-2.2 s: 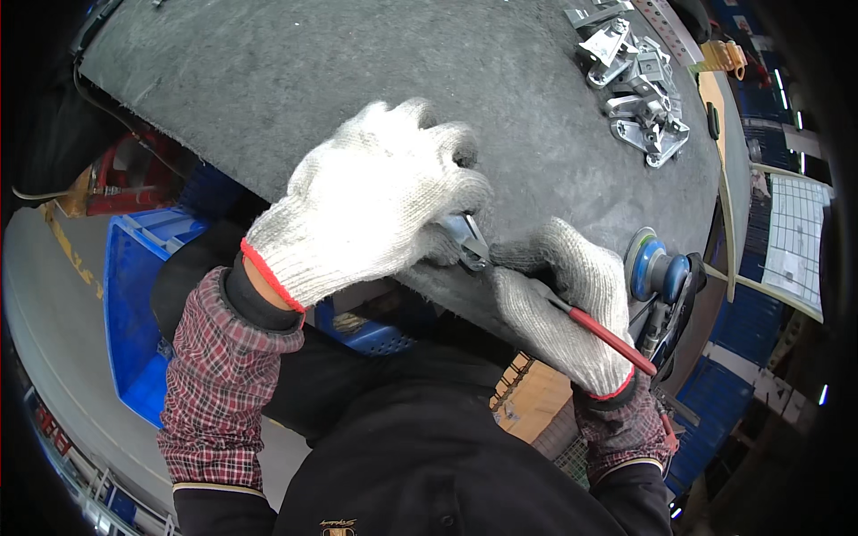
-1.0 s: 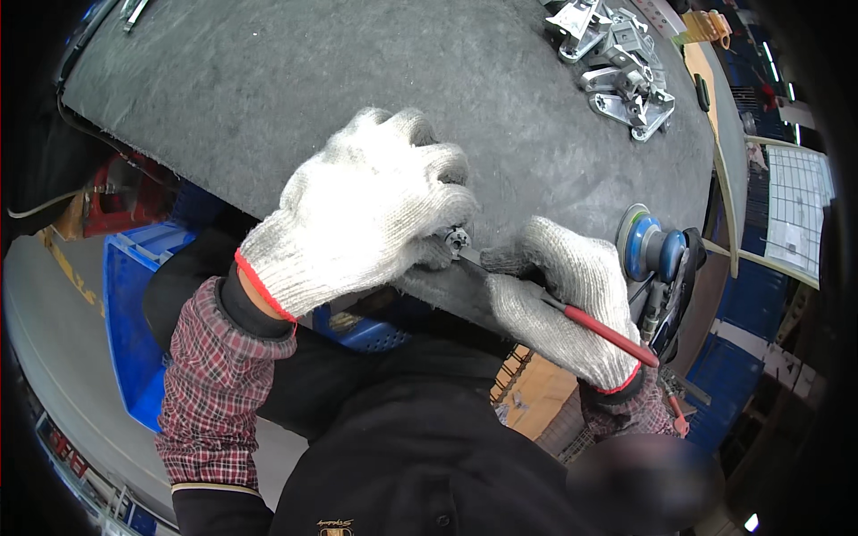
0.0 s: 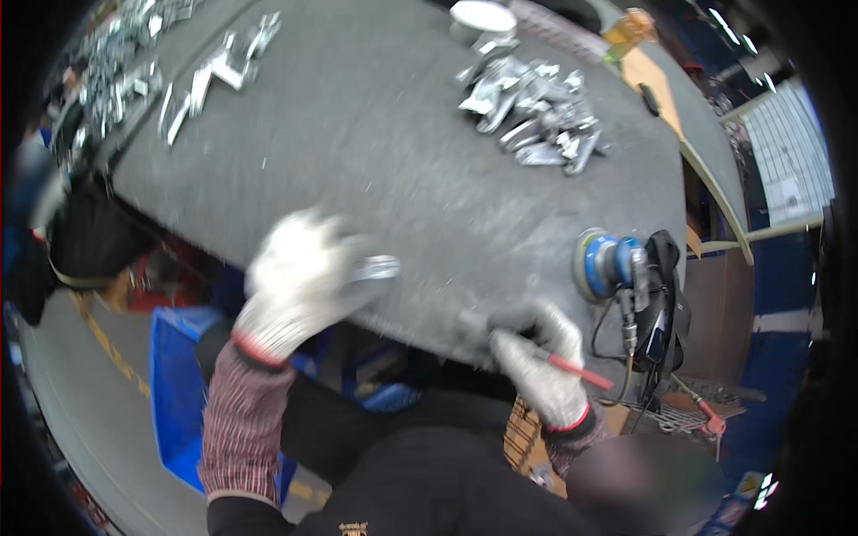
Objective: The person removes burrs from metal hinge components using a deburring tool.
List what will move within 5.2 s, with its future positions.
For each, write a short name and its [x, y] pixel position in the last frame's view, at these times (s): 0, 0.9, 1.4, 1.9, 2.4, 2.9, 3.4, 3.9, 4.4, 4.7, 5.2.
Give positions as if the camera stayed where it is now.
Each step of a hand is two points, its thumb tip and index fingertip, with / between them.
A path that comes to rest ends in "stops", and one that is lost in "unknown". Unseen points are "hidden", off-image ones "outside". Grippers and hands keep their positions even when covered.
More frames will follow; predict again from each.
red-handled deburring tool: [552, 359] [536, 369] [508, 343] [481, 337] [475, 336] [477, 330] [470, 305] [471, 305] [455, 285] [438, 282] [546, 370]
silver metal hinge piece: [523, 134] [498, 149] [365, 284] [375, 288] [381, 286] [380, 287] [380, 286] [384, 288] [374, 278] [371, 277] [163, 366]
left hand: [375, 273]/[366, 251] [465, 159]/[451, 148] [348, 292]/[374, 235] [356, 279]/[375, 253] [367, 284]/[380, 254] [366, 281]/[377, 256] [367, 285]/[377, 255] [373, 285]/[379, 256] [359, 270]/[369, 231] [358, 271]/[367, 234] [153, 380]/[135, 368]
right hand: [492, 335]/[492, 322] [502, 348]/[507, 336] [456, 339]/[459, 317] [426, 330]/[425, 306] [420, 328]/[415, 308] [424, 323]/[419, 304] [412, 304]/[412, 285] [418, 305]/[418, 289] [400, 282]/[397, 265] [389, 276]/[384, 264] [511, 351]/[516, 340]

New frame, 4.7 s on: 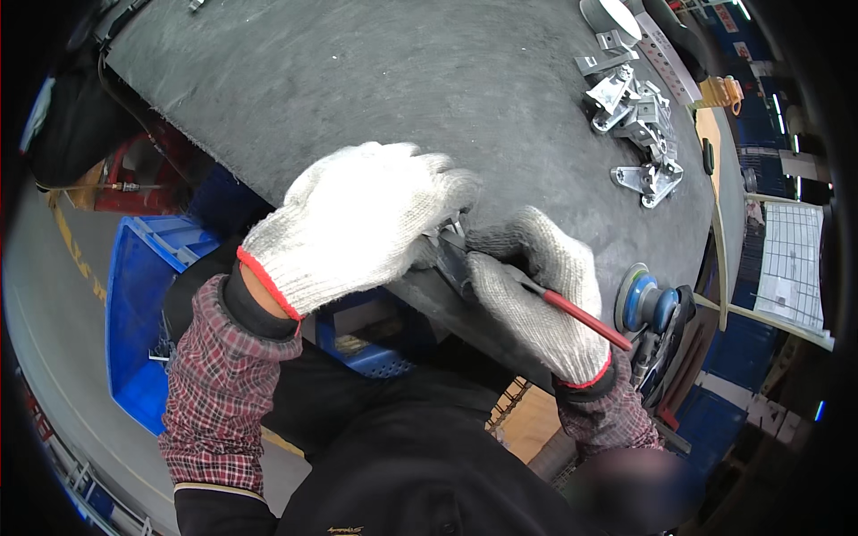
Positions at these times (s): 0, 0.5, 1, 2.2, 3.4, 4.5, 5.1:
red-handled deburring tool: [542, 292] [570, 386] [539, 393] [554, 369] [566, 364] [560, 320] [556, 316]
silver metal hinge piece: [452, 255] [123, 303] hidden hidden hidden hidden hidden
silver metal hinge piece: [631, 178] [631, 178] hidden [468, 280] [468, 281] [467, 269] [468, 273]
left hand: [421, 235]/[451, 195] [112, 325]/[90, 306] [612, 163]/[618, 157] [437, 266]/[468, 237] [438, 263]/[465, 236] [435, 261]/[473, 217] [432, 258]/[468, 214]
right hand: [480, 263]/[478, 247] [549, 362]/[556, 352] [525, 368]/[539, 353] [502, 338]/[504, 318] [509, 339]/[509, 319] [487, 294]/[491, 271] [491, 288]/[492, 264]

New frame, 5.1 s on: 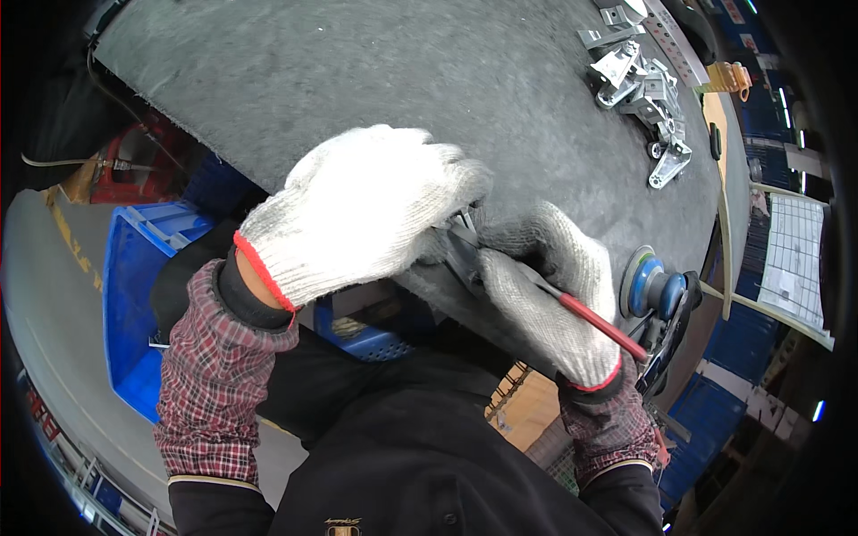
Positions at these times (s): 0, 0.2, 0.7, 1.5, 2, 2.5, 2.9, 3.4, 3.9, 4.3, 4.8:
red-handled deburring tool: [556, 295] [587, 318] [556, 361] [553, 371] [579, 350] [566, 335] [561, 349] [562, 345] [558, 303] [556, 309] [559, 314]
silver metal hinge piece: [461, 248] [455, 243] [87, 282] hidden hidden hidden hidden hidden hidden hidden hidden
silver metal hinge piece: [669, 165] [669, 165] [669, 165] [634, 157] [498, 263] [476, 263] [476, 265] [477, 263] [470, 254] [468, 258] [476, 256]
left hand: [423, 233]/[460, 185] [424, 233]/[458, 180] [82, 299]/[70, 292] [570, 160]/[590, 138] [459, 235]/[525, 211] [436, 241]/[477, 216] [436, 244]/[471, 218] [437, 238]/[474, 213] [436, 230]/[482, 192] [435, 231]/[481, 197] [449, 208]/[478, 184]
right hand: [484, 263]/[485, 238] [520, 287]/[529, 265] [536, 329]/[545, 319] [525, 352]/[544, 334] [533, 324]/[541, 304] [507, 305]/[511, 280] [505, 315]/[510, 294] [505, 313]/[514, 294] [495, 274]/[496, 244] [487, 283]/[490, 254] [499, 267]/[501, 251]

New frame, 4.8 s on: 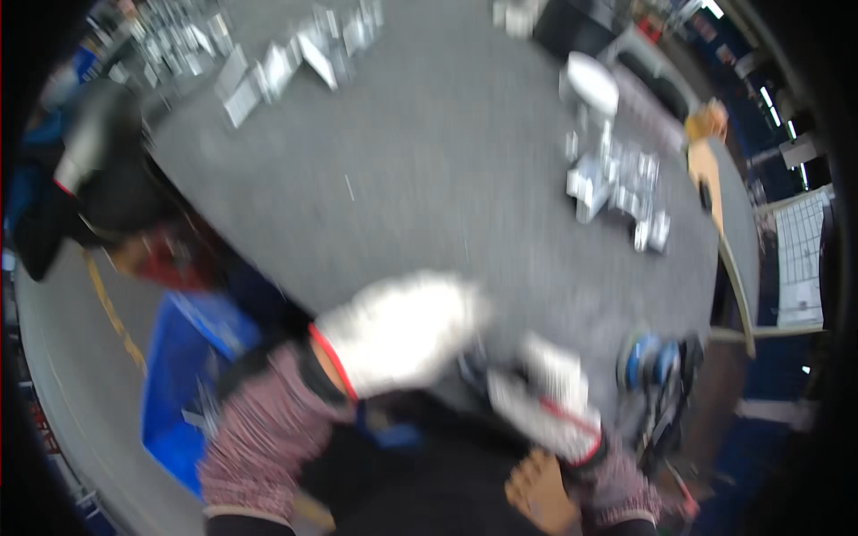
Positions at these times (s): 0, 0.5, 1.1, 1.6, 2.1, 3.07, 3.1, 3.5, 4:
red-handled deburring tool: [543, 403] [530, 382] [597, 421] [554, 433] [550, 431] [547, 436] [548, 435] [559, 439] [581, 446]
silver metal hinge piece: [473, 368] [472, 357] [479, 363] [491, 387] [488, 381] hidden hidden hidden hidden
silver metal hinge piece: hidden hidden hidden hidden hidden hidden hidden [606, 261] [462, 349]
left hand: [458, 335]/[478, 315] [457, 347]/[480, 320] [466, 366]/[486, 331] [473, 387]/[494, 363] [472, 387]/[493, 359] [627, 254]/[629, 238] [642, 247]/[644, 233] [589, 265]/[601, 233] [429, 358]/[454, 323]
right hand: [495, 374]/[496, 363] [489, 365]/[498, 354] [546, 404]/[552, 394] [515, 411]/[517, 394] [509, 412]/[510, 396] [527, 413]/[532, 410] [522, 413]/[528, 409] [538, 418]/[546, 412] [538, 423]/[544, 418]

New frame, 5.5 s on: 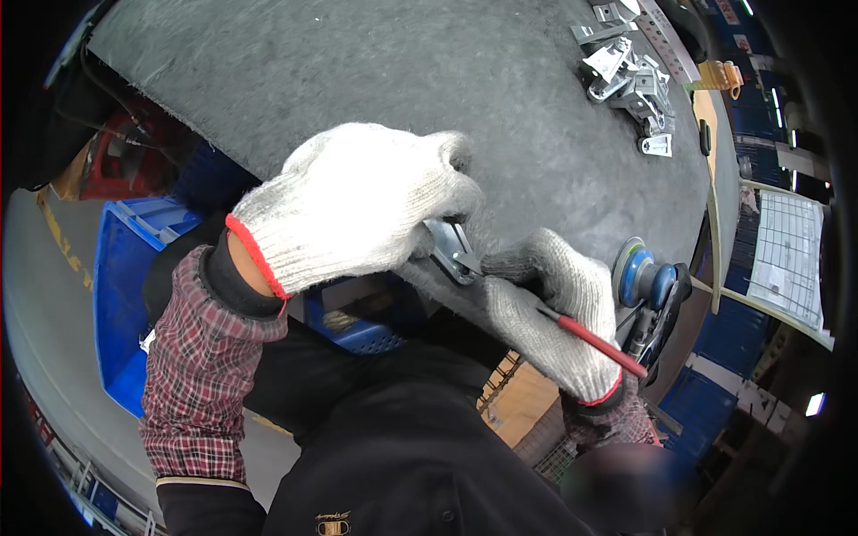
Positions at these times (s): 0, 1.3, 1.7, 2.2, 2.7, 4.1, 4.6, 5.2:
red-handled deburring tool: [556, 318] [547, 283] [540, 283] [547, 355] [542, 366] [572, 323] [540, 291] [555, 309]
silver metal hinge piece: [452, 249] [448, 234] [442, 230] [192, 92] hidden hidden hidden hidden
left hand: [415, 235]/[446, 207] [422, 211]/[463, 176] [419, 208]/[461, 173] [178, 105]/[169, 71] [484, 93]/[503, 43] [421, 226]/[474, 191] [417, 231]/[471, 195] [418, 235]/[470, 201]
right hand: [491, 291]/[493, 266] [475, 247]/[474, 219] [471, 254]/[469, 223] [525, 324]/[530, 315] [522, 337]/[536, 325] [513, 294]/[516, 271] [471, 260]/[472, 237] [488, 273]/[488, 252]

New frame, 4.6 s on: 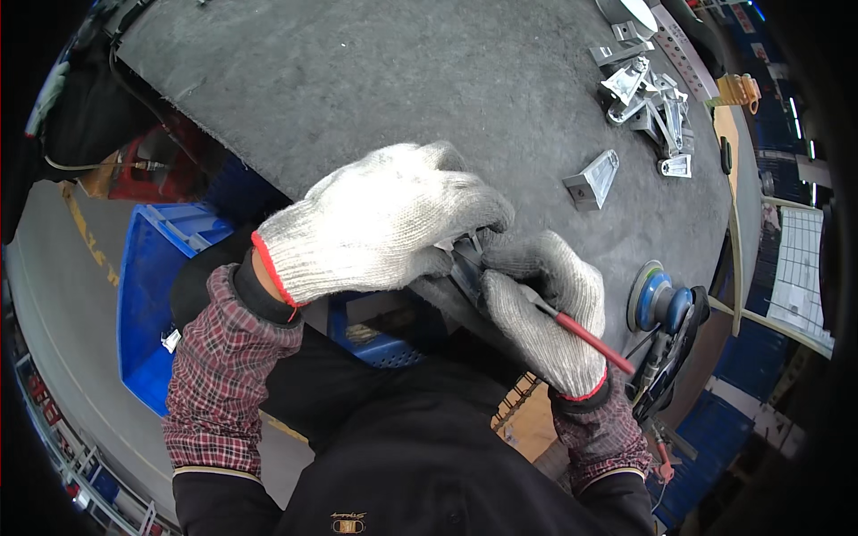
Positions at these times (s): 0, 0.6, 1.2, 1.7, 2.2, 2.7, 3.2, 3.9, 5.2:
red-handled deburring tool: [552, 314] [567, 331] [568, 351] [568, 353] [577, 363] [579, 364] [570, 381] [573, 378] [619, 418]
silver metal hinge piece: [468, 268] [472, 273] [478, 279] [477, 278] [476, 277] [475, 277] [472, 281] [471, 283] [573, 449]
left hand: [437, 253]/[489, 219] [438, 256]/[488, 225] [446, 269]/[478, 239] [443, 262]/[478, 237] [453, 264]/[483, 231] [440, 268]/[472, 241] [432, 272]/[473, 240] [425, 275]/[467, 242] [575, 480]/[570, 419]
right hand: [487, 282]/[488, 260] [504, 295]/[504, 275] [507, 320]/[514, 299] [512, 320]/[513, 300] [518, 333]/[524, 312] [519, 338]/[524, 317] [508, 349]/[518, 318] [521, 350]/[523, 322] [561, 472]/[600, 361]

